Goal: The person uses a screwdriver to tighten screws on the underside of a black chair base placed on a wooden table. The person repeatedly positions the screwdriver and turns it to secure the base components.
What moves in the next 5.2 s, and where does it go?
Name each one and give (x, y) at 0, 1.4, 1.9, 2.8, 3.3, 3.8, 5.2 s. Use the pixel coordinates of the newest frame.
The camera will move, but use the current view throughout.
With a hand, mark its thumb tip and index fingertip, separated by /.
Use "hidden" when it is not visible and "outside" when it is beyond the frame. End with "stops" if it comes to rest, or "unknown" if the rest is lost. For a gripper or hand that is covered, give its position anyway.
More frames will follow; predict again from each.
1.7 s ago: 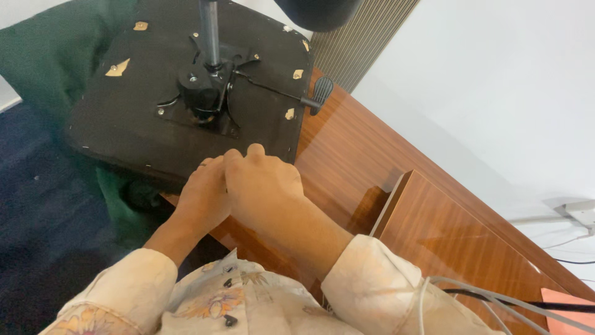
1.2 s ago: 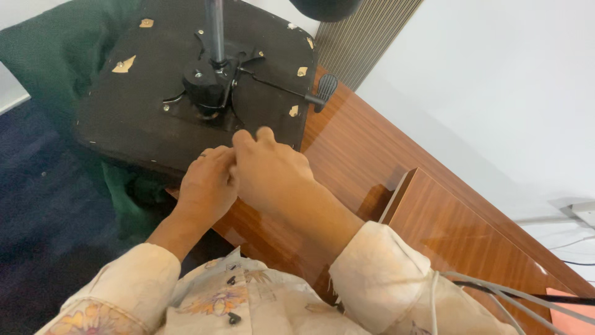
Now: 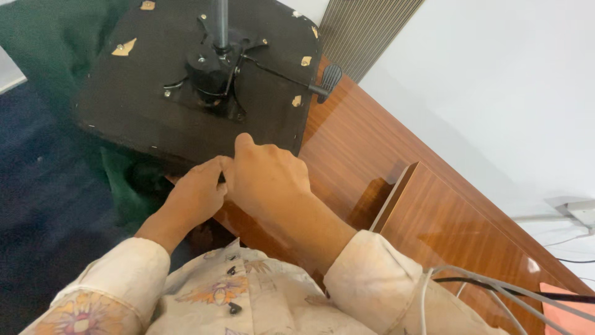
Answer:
black-handled screwdriver: (224, 177) (290, 172) (293, 178) (283, 195) (285, 199) (269, 192) (270, 177)
black office chair seat with base: (210, 73) (200, 90) (197, 87) (221, 74) stops
left hand: (225, 183)/(225, 180) (184, 162)/(138, 161) (149, 137)/(104, 129) (236, 169)/(232, 166) (238, 166)/(232, 164) (241, 172)/(239, 167) (240, 172)/(245, 165)
right hand: (226, 164)/(250, 165) (300, 169)/(306, 171) (304, 180)/(311, 179) (287, 203)/(295, 190) (290, 214)/(299, 202) (282, 225)/(277, 201) (264, 200)/(257, 186)

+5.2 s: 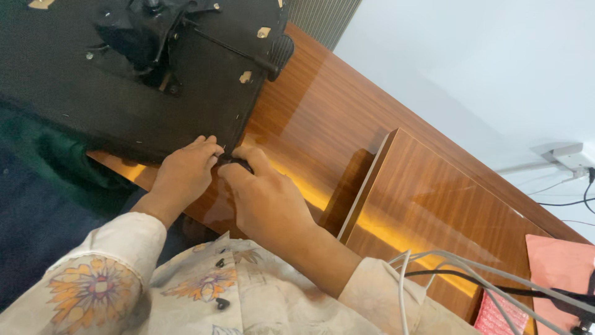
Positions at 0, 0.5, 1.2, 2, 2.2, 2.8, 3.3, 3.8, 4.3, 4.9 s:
black-handled screwdriver: (235, 163) (239, 158) (228, 150) (230, 153) (242, 151) (237, 150) (231, 153) (228, 152) (239, 153) (238, 153)
right hand: (231, 189)/(222, 174) (242, 197)/(223, 170) (246, 189)/(238, 158) (236, 171)/(244, 156) (243, 184)/(232, 153) (242, 183)/(229, 144) (233, 165)/(237, 144) (224, 154)/(238, 150) (231, 185)/(227, 160) (236, 182)/(226, 158)

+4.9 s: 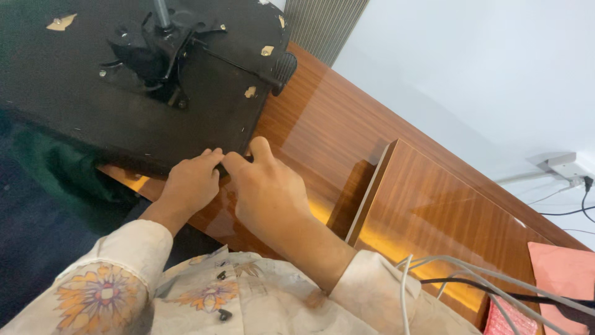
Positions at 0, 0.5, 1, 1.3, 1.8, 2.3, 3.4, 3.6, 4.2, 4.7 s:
black-handled screwdriver: (242, 161) (243, 162) (240, 163) (232, 163) (234, 168) (240, 165) (233, 168) (235, 175) (238, 175) (241, 179)
right hand: (240, 189)/(231, 166) (249, 200)/(233, 171) (236, 199)/(229, 165) (230, 173)/(247, 167) (234, 180)/(249, 172) (253, 193)/(238, 169) (243, 189)/(242, 163) (228, 189)/(252, 178) (236, 184)/(254, 181) (235, 192)/(257, 186)

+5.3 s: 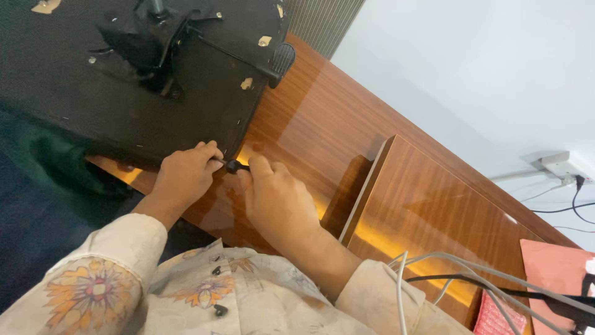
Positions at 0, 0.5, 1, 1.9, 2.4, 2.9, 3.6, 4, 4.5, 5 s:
right hand: (242, 179)/(255, 174) (243, 188)/(239, 168) (246, 188)/(241, 165) (227, 175)/(242, 167) (226, 178)/(245, 162) (237, 166)/(251, 158) (238, 162)/(257, 158) (234, 185)/(247, 166) (227, 179)/(240, 161) (227, 182)/(241, 167)

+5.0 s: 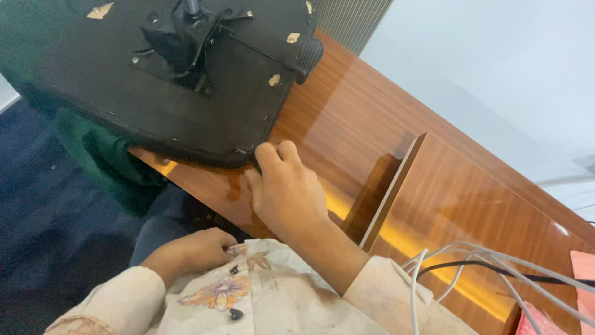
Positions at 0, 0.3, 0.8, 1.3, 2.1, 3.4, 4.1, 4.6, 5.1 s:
black-handled screwdriver: (257, 160) (263, 159) (267, 158) (270, 160) (269, 164) (267, 154) (256, 153) (252, 158) (254, 152)
left hand: (235, 260)/(235, 255) (238, 255)/(235, 250) (243, 260)/(241, 260) (235, 254)/(230, 257) (232, 253)/(225, 252) (232, 175)/(235, 144) stops
right hand: (249, 177)/(263, 163) (265, 176)/(269, 145) (262, 168)/(274, 152) (267, 169)/(279, 154) (277, 180)/(278, 157) (268, 186)/(261, 161) (256, 168)/(266, 157) (246, 170)/(260, 160) (265, 183)/(261, 158)

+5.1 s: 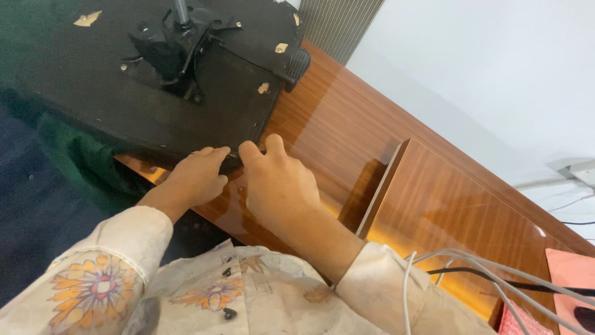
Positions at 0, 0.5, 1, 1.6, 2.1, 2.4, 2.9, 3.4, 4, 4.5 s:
right hand: (257, 187)/(252, 162) (267, 189)/(255, 157) (269, 181)/(264, 150) (261, 180)/(253, 144) (254, 168)/(267, 150) (270, 183)/(261, 152) (265, 184)/(254, 150) (265, 178)/(264, 149) (243, 186)/(250, 158) (245, 171)/(246, 154)

